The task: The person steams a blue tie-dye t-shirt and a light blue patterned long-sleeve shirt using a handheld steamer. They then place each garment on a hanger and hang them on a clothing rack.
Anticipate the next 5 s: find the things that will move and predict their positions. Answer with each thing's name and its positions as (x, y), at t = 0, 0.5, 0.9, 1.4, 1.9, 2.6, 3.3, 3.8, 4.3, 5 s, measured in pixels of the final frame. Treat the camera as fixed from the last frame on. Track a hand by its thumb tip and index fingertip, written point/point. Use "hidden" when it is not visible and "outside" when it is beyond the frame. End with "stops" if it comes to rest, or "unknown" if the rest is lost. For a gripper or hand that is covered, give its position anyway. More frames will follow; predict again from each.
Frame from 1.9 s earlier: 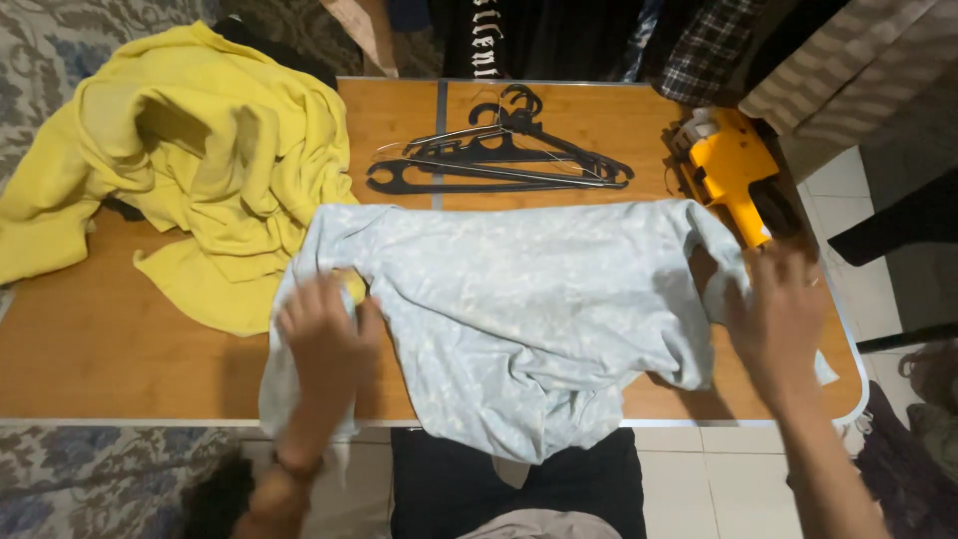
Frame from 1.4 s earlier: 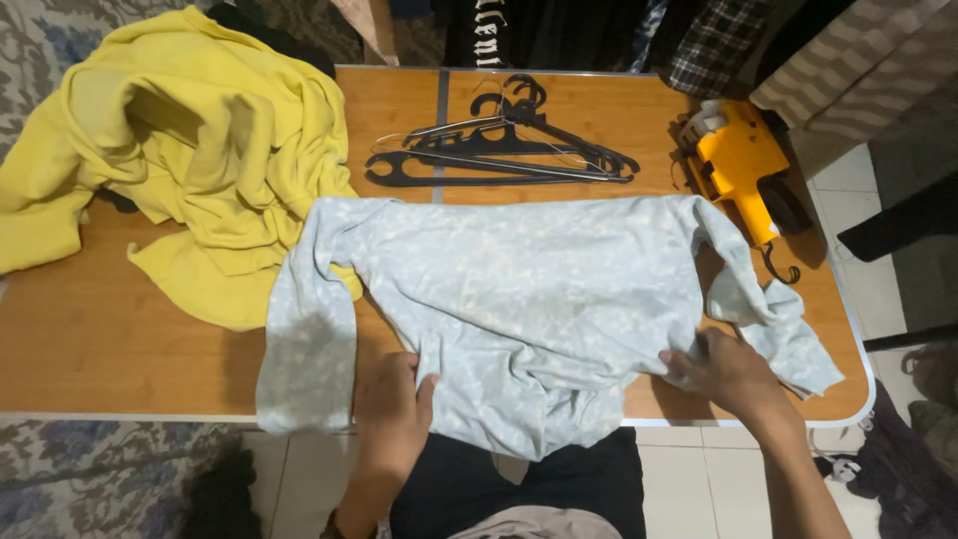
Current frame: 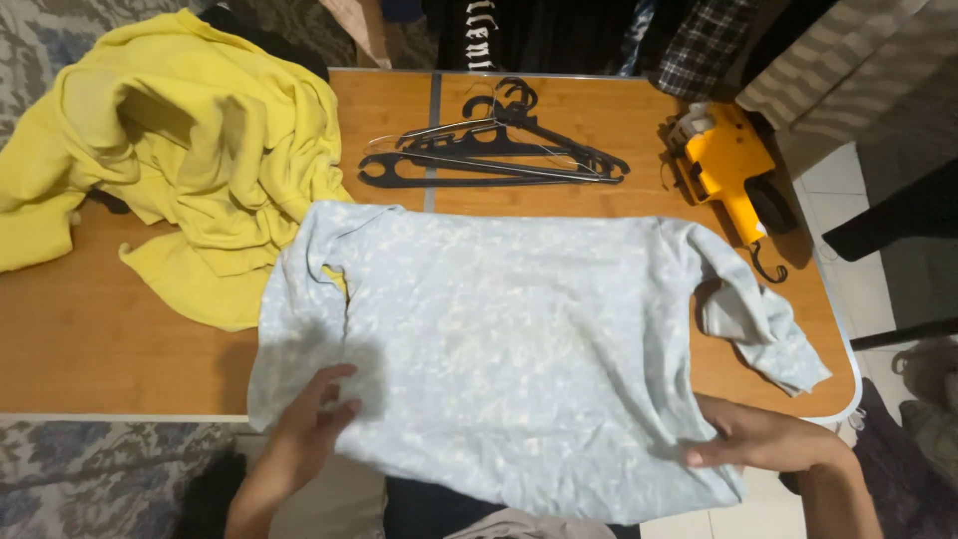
light blue patterned long-sleeve shirt: (516, 347) (519, 335) (522, 332) (518, 324) (507, 346) (499, 335) (499, 333) (494, 324) (506, 325) (519, 327)
left hand: (356, 403)/(352, 371) (330, 321)/(258, 283) (246, 290)/(232, 258) (120, 205)/(151, 194) (205, 282)/(206, 265) (429, 226)/(405, 242) (423, 207)/(410, 219) (404, 171)/(397, 183) (462, 198)/(444, 180) (489, 220)/(481, 192)
right hand: (687, 439)/(683, 412) (698, 347)/(698, 341) (671, 261)/(691, 224) (702, 242)/(716, 233) (677, 316)/(683, 295) (585, 223)/(594, 221) (586, 220)/(598, 218) (592, 217)/(603, 219) (582, 224)/(597, 213) (601, 216)/(606, 202)

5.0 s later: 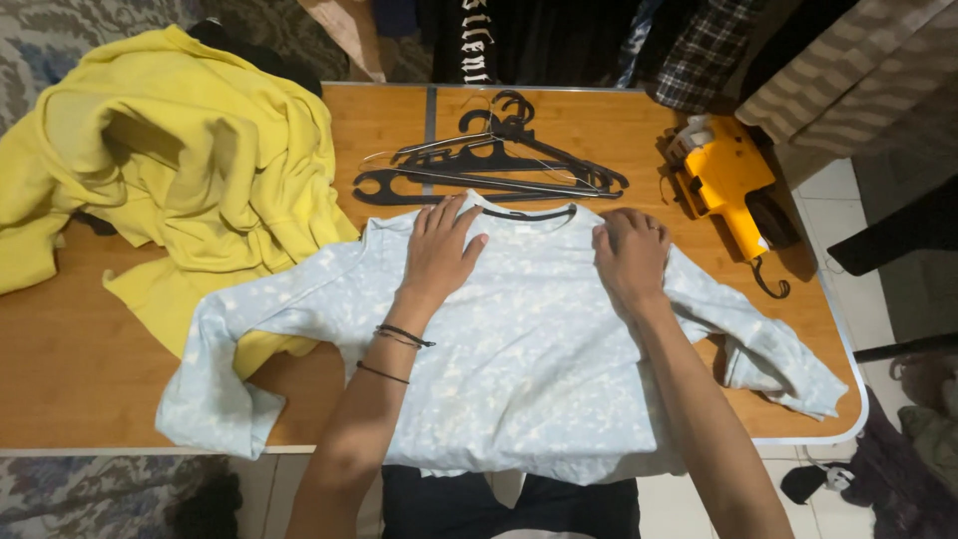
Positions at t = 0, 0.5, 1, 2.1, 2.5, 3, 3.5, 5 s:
orange handheld label gun: (726, 175) (726, 175) (723, 171) (591, 227) (645, 225) (709, 210) (723, 192) (720, 190)
left hand: (485, 238)/(476, 209) (492, 243)/(495, 227) (489, 241)/(493, 225) (494, 248)/(488, 245) (485, 244)/(512, 235) (486, 248)/(517, 236) (478, 248)/(513, 235) (497, 259)/(514, 240)
right hand: (600, 233)/(604, 218) (684, 216)/(720, 180) (710, 218)/(757, 189) (625, 253)/(621, 229) (685, 259)/(690, 254) (726, 257)/(752, 241) (726, 241)/(759, 232) (710, 239)/(761, 223)

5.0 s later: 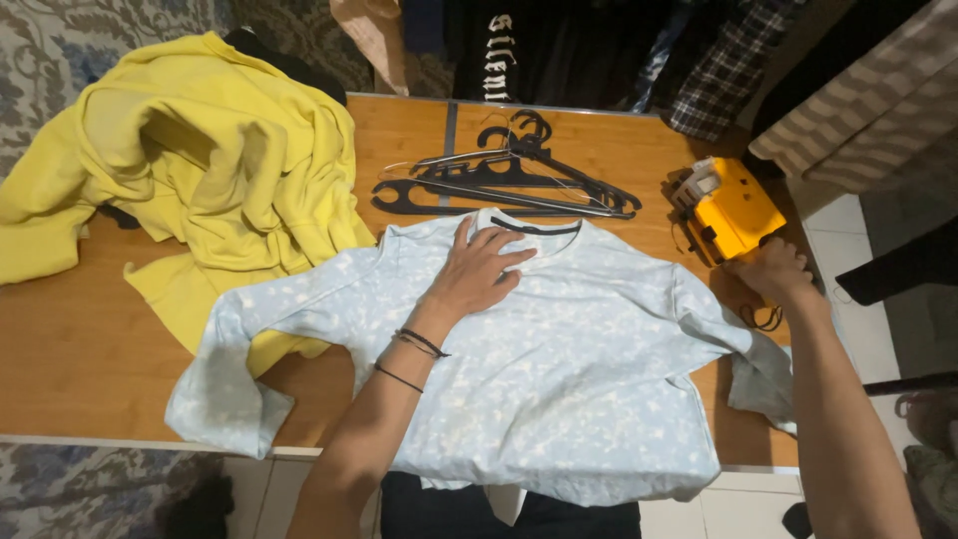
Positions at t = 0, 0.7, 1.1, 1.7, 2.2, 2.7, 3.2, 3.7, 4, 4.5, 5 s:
silver wire hanger: (510, 178) (510, 178) (504, 177) (502, 177) (505, 180) (506, 179) (499, 179) (484, 184) (460, 202) (488, 140) (478, 113)
left hand: (515, 271)/(532, 254) (519, 269)/(526, 251) (517, 268)/(521, 251) (518, 268)/(522, 251) (517, 270)/(522, 253) (519, 270)/(522, 254) (514, 256)/(517, 239) (429, 203)/(417, 171) (430, 209)/(431, 198) (460, 223)/(452, 210) (481, 229)/(491, 211)
right hand: (723, 261)/(775, 248) (615, 210)/(625, 186) (577, 210)/(582, 195) (574, 210)/(578, 203) (581, 207)/(583, 204) (585, 209)/(589, 206) (595, 207)/(597, 211) (585, 214)/(592, 216) (568, 217)/(576, 202) (584, 201)/(574, 207) (508, 234)/(486, 240)

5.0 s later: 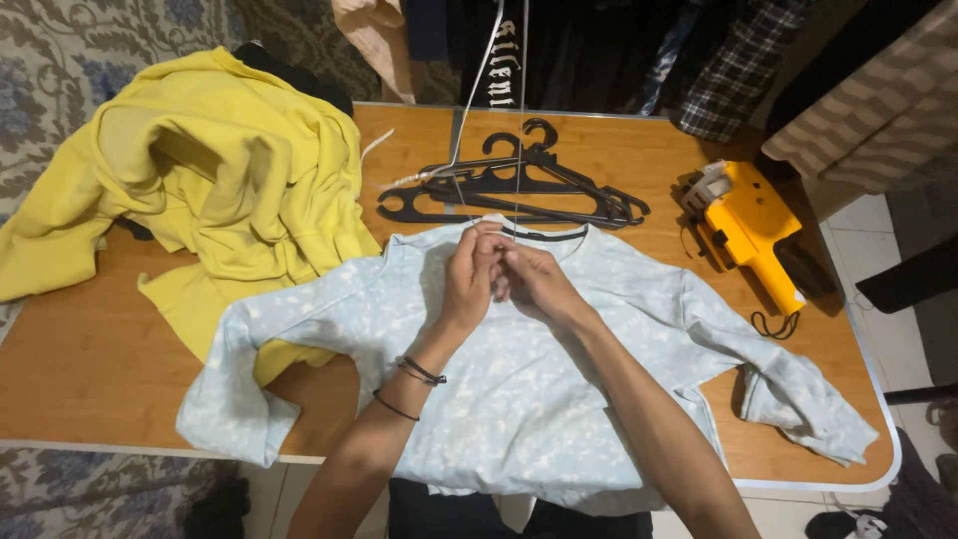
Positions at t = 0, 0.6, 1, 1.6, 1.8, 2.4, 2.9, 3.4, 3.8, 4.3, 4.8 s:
silver wire hanger: (482, 127) (555, 177) (555, 235) (585, 226) (652, 200) (676, 205) (661, 224) (675, 219) (629, 230) (618, 231) (606, 240)
left hand: (487, 242)/(498, 224) (465, 225)/(469, 222) (485, 247)/(491, 234) (503, 255)/(512, 237) (483, 239)/(470, 213) (498, 259)/(490, 234) (513, 278)/(504, 274) (511, 279)/(502, 278) (496, 267)/(490, 260) (463, 232)/(461, 226) (448, 229)/(445, 233)
right hand: (515, 247)/(493, 253) (745, 198)/(709, 168) (587, 207)/(592, 187) (586, 212)/(588, 221) (660, 192)/(656, 217) (694, 199)/(671, 217) (701, 201)/(673, 217) (730, 208)/(700, 228) (634, 206)/(632, 233) (625, 208)/(628, 235) (609, 227)/(607, 241)

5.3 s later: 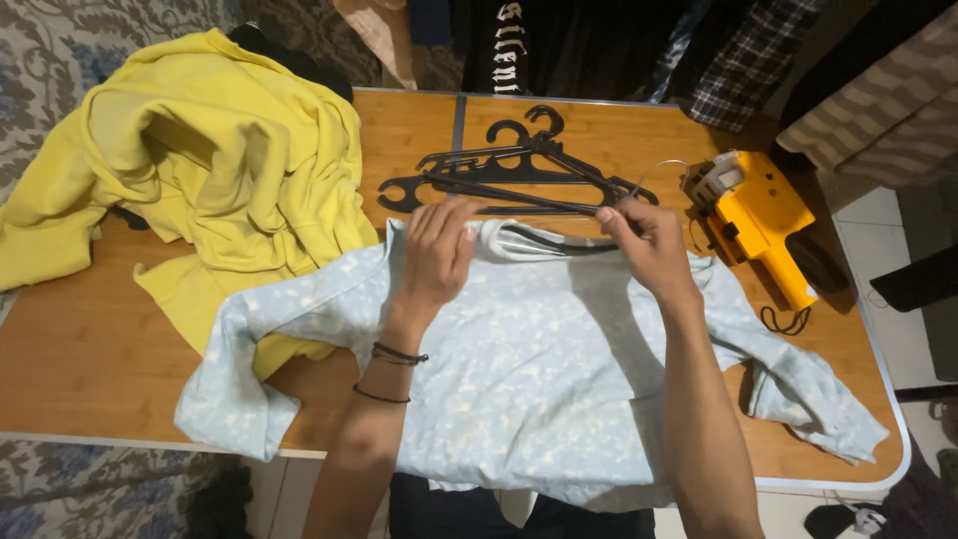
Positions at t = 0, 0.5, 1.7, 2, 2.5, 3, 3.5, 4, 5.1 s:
light blue patterned long-sleeve shirt: (531, 356) (532, 358) (519, 339) (511, 333) (499, 340) (511, 336) (520, 327) (548, 286) (511, 213)
silver wire hanger: (599, 232) (574, 238) (537, 193) (546, 187) (552, 191) (556, 187) (586, 165) (640, 89) hidden
left hand: (477, 231)/(481, 213) (493, 235)/(488, 232) (415, 199)/(408, 195) (393, 233)/(369, 198) (280, 316)/(263, 299) (151, 369)/(168, 375) (340, 474)/(321, 417) (344, 378)/(301, 325) unknown
right hand: (599, 215)/(608, 238) (572, 223)/(579, 226) (618, 217)/(622, 218) (625, 215)/(627, 219) (631, 216)/(633, 219) (633, 215)/(635, 210) (666, 193)/(660, 187) (783, 92)/(774, 81) (697, 281)/(677, 265)

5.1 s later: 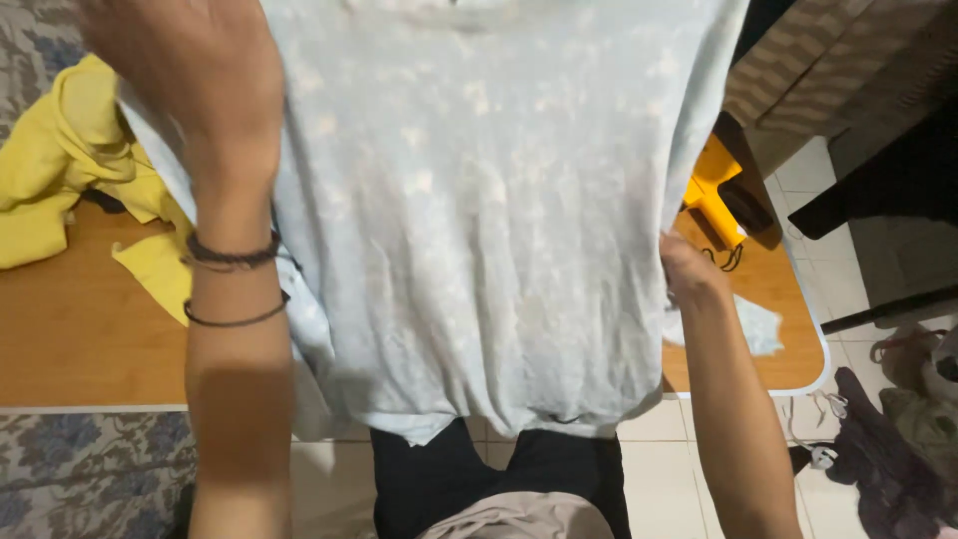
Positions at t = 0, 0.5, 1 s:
light blue patterned long-sleeve shirt: (472, 187) (452, 160) (411, 137)
right hand: (644, 235)/(628, 226) (598, 330)/(616, 278) (569, 343)/(578, 337)

